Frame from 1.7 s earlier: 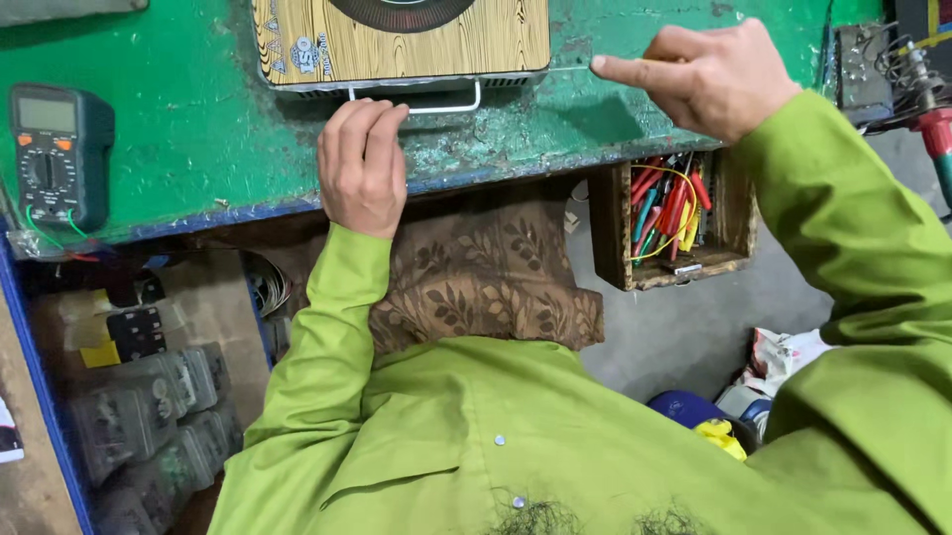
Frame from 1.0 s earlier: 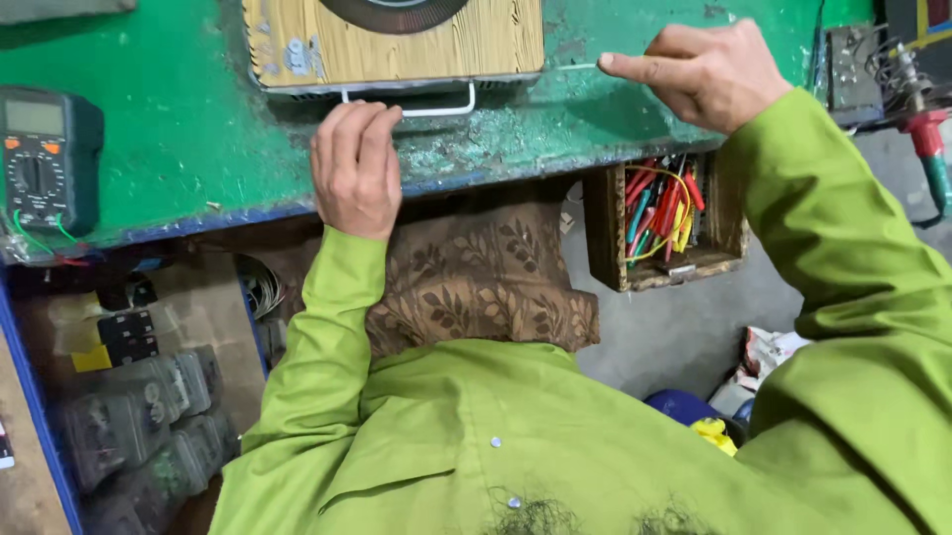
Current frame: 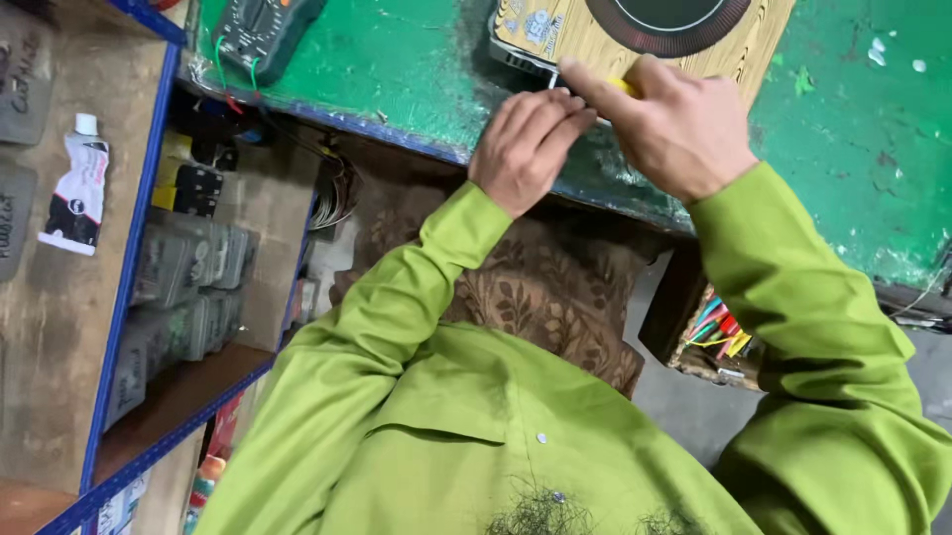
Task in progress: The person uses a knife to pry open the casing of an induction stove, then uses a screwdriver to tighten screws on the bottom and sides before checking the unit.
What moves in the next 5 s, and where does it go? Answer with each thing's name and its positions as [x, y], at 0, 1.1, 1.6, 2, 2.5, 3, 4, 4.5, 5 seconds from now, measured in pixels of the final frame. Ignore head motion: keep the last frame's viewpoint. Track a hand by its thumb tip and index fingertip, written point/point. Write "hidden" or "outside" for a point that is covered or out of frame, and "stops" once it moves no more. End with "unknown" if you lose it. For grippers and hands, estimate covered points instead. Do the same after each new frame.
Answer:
wood-patterned induction stove: [647, 33] [640, 63] [659, 49] stops
yellow-handled knife: [610, 85] [788, 158] [815, 180] [772, 204] [781, 206] [779, 189] [794, 194] stops
short translucent sealant strip: hidden hidden hidden hidden [632, 126] [662, 142] [714, 171] stops
medium translucent sealant strip: hidden hidden hidden hidden hidden hidden hidden [569, 90] [401, 17]
left hand: [576, 124]/[592, 107] [571, 114]/[590, 102] [637, 142]/[636, 113] [721, 118]/[724, 116] [628, 145]/[611, 159] [611, 121]/[594, 124] [678, 87]/[670, 98] [545, 70]/[543, 77] outside/[304, 3]
right hand: [613, 95]/[572, 59] [810, 167]/[741, 133] [837, 204]/[824, 170] [764, 213]/[788, 187] [772, 214]/[790, 193] [771, 200]/[775, 186] [783, 205]/[787, 193] [778, 207]/[782, 195] [778, 206]/[779, 195]

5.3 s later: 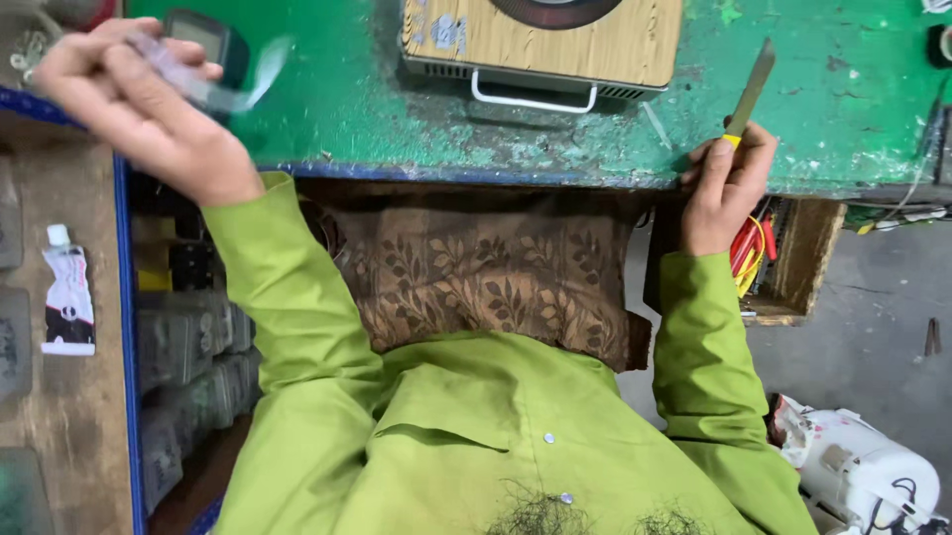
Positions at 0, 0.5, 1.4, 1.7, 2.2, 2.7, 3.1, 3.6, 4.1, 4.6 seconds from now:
wood-patterned induction stove: [540, 39] [540, 39] outside outside outside outside outside outside outside outside
yellow-handled knife: [735, 128] [740, 127] [684, 73] [754, 58] [687, 31] outside outside outside stops
medium translucent sealant strip: [231, 95] [464, 44] outside outside hidden hidden hidden hidden hidden hidden
left hand: [113, 51]/[126, 46] outside [410, 3]/outside [467, 63]/[449, 19] [549, 113]/[548, 25] outside outside outside outside outside
right hand: [726, 142]/[729, 131] [730, 139]/[735, 127] [630, 89]/[673, 44] [697, 80]/[735, 34] [684, 53]/outside outside outside outside stops

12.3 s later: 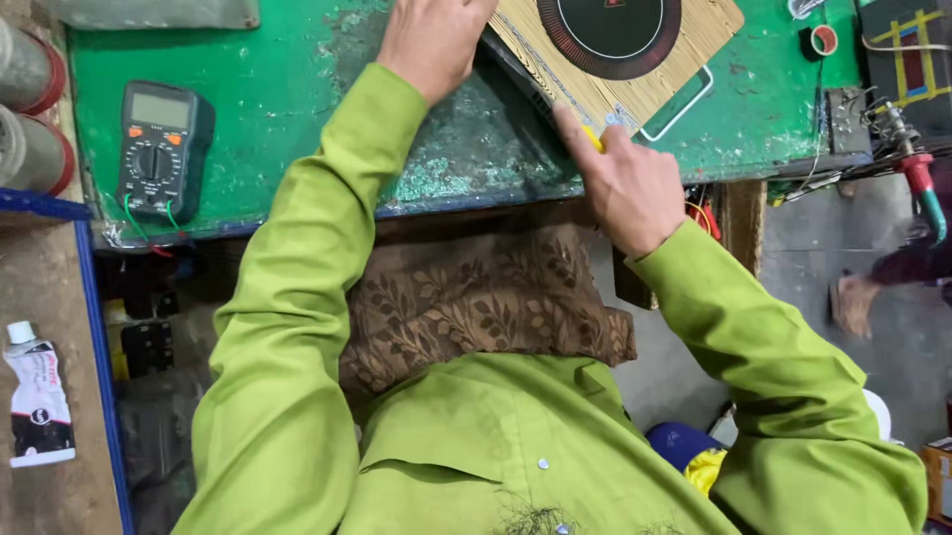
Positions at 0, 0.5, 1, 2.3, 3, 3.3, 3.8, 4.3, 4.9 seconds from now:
wood-patterned induction stove: hidden hidden [612, 65] [641, 48] [662, 35] [662, 35] outside [549, 43] [568, 5]
yellow-handled knife: [586, 134] [633, 188] [682, 224] [687, 81] [639, 236] [854, 126] [688, 165] [720, 82] [651, 76]
long translucent sealant strip: hidden hidden hidden [524, 222] [609, 234] [833, 98] [746, 75] stops
right hand: [599, 158]/[561, 105] [648, 217]/[609, 159] [695, 269]/[695, 199] [676, 91]/[681, 55] [605, 243]/[610, 228] [821, 105]/[830, 95] [668, 145]/[690, 119] [696, 76]/[685, 67] outside

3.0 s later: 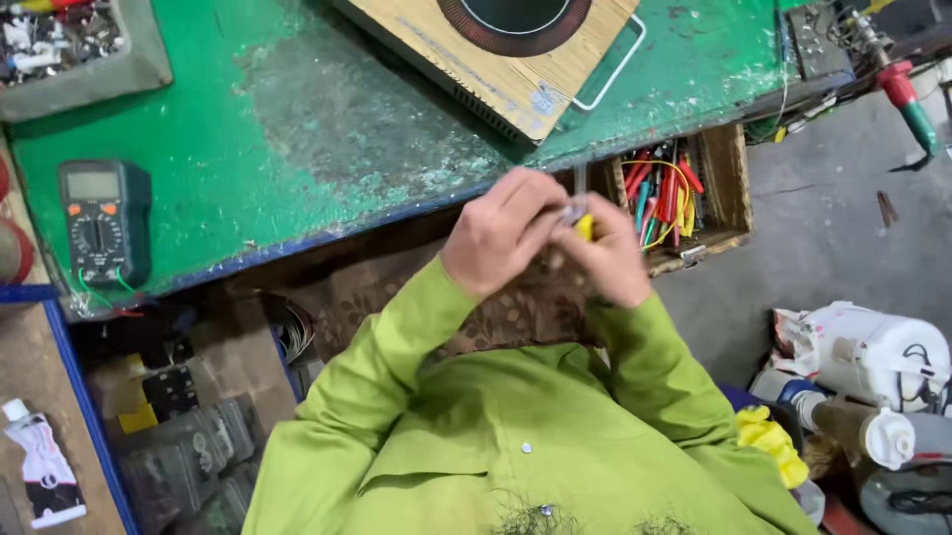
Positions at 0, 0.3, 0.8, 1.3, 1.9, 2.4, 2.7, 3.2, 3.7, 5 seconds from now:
wood-patterned induction stove: [506, 37] [506, 37] outside [436, 41] outside outside outside outside outside [464, 2]
yellow-handled knife: [583, 215] [786, 55] [626, 130] [646, 34] [557, 48] [473, 62] [415, 72] [413, 64] [441, 81] [454, 83]
long translucent sealant strip: [571, 213] [786, 20] [689, 17] stops
left hand: [566, 211]/[569, 199] [451, 70]/[453, 26] outside [303, 159]/[288, 129] [466, 190]/[422, 126] [447, 151]/[453, 122] [398, 111]/[351, 46] [384, 120]/[384, 87] [408, 118]/[411, 108] [399, 125]/[417, 93]
right hand: [549, 229]/[553, 212] [746, 39]/[754, 27] [597, 114]/[622, 80] [615, 34]/[609, 26] outside [507, 108]/[477, 60] [428, 95]/[390, 51] [425, 86]/[375, 41] [444, 94]/[394, 53] [455, 100]/[410, 57]

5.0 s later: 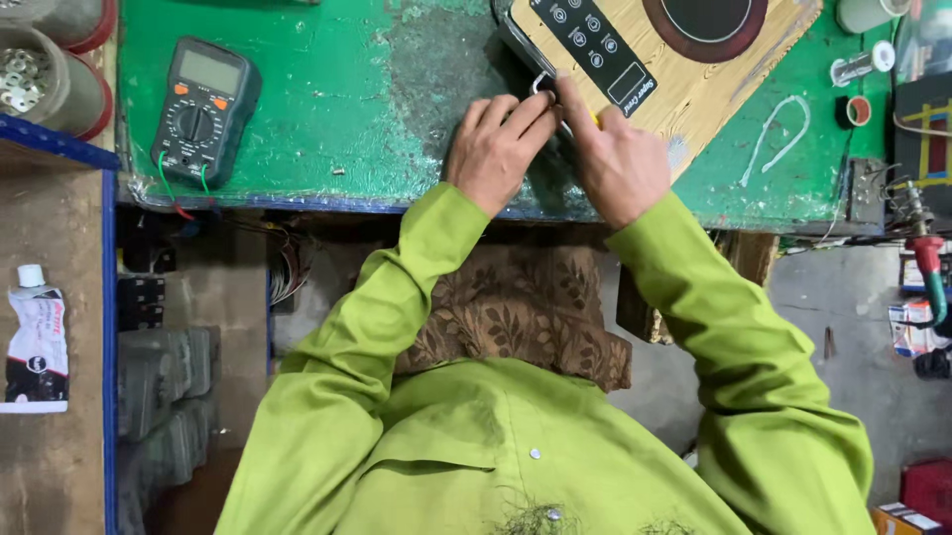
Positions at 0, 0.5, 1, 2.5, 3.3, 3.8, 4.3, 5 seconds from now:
wood-patterned induction stove: [662, 52] [664, 51] [667, 53] [661, 71] [661, 72] [659, 71] [678, 66] [678, 66]
yellow-handled knife: [592, 111] [620, 132] [603, 126] [656, 187] [675, 211] [668, 216] [672, 197] [646, 217]
left hand: [526, 129]/[559, 108] [514, 130]/[557, 108] [525, 130]/[558, 110] [514, 128]/[559, 108] [508, 133]/[559, 108] [573, 139]/[558, 104] [591, 127]/[583, 92] [227, 3]/outside
right hand: [582, 126]/[565, 74] [628, 150]/[592, 99] [604, 144]/[575, 87] [653, 208]/[636, 160] [685, 227]/[648, 178] [669, 245]/[657, 192] [670, 217]/[683, 172] [643, 232]/[663, 187]

